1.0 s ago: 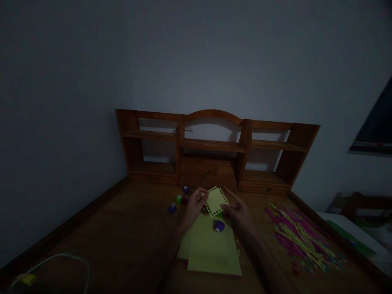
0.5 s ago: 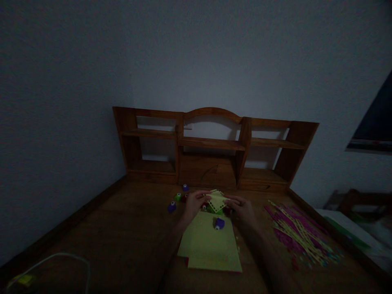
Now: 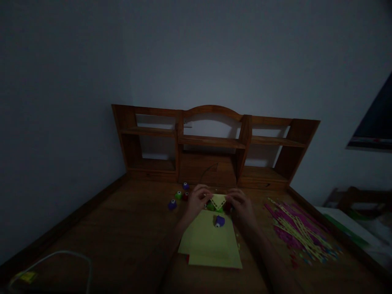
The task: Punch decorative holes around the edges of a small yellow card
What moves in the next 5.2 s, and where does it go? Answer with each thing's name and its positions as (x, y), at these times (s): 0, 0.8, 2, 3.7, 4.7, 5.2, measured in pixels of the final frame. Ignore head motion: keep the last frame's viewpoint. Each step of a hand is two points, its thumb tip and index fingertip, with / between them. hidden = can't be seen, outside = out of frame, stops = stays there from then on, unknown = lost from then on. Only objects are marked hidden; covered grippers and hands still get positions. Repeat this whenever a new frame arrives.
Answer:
small yellow punched card: (218, 202) (219, 207) (219, 207) (217, 201) (205, 192) (210, 201)
purple craft punch: (219, 221) (219, 221) (219, 221) (219, 221) (223, 197) (221, 201)
left hand: (212, 195)/(211, 195) (220, 201)/(220, 203) (212, 203)/(212, 203) (219, 199)/(218, 201) (206, 189)/(207, 190) (214, 197)/(215, 196)

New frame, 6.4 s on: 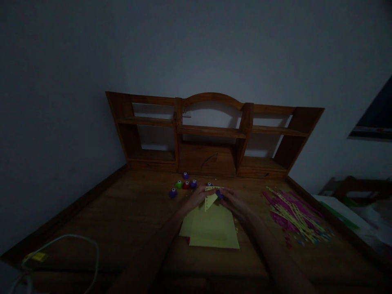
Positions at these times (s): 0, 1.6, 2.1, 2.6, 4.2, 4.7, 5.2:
small yellow punched card: (211, 197) (211, 193) (211, 193) (210, 192) (210, 188) (205, 182) (206, 182)
purple craft punch: hidden (219, 196) (218, 198) (219, 191) (220, 191) (230, 190) (224, 188)
left hand: (216, 190)/(218, 194) (219, 187)/(225, 188) unknown

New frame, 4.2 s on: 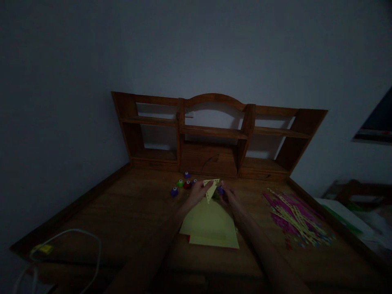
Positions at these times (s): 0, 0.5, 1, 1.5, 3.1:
purple craft punch: (220, 191) (230, 190) (224, 188) (217, 189) hidden
green craft punch: hidden (219, 196) (219, 196) (224, 186) (217, 192)
left hand: (213, 182)/(211, 190) (207, 177)/(207, 184) (208, 184)/(208, 179) (208, 180)/(210, 180) (214, 185)/(215, 189)
right hand: (225, 185)/(220, 192) (228, 188)/(228, 190) (224, 191)/(224, 183) (223, 189)/(223, 184) (220, 192)/(219, 191)

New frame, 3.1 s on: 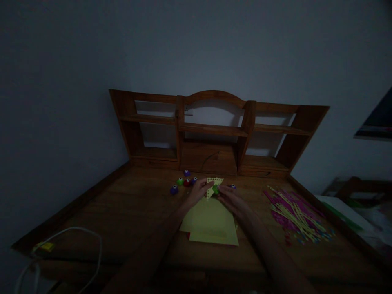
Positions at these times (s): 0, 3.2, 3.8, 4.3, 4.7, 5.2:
small yellow punched card: (213, 185) (216, 185) (211, 182) (203, 176) (202, 175) (215, 183)
green craft punch: (216, 189) hidden (217, 191) (216, 196) (213, 198) (215, 199)
left hand: (214, 183)/(214, 187) (222, 188)/(224, 188) (213, 180)/(214, 183) (200, 170)/(209, 174) (206, 177)/(207, 174) (215, 183)/(215, 185)

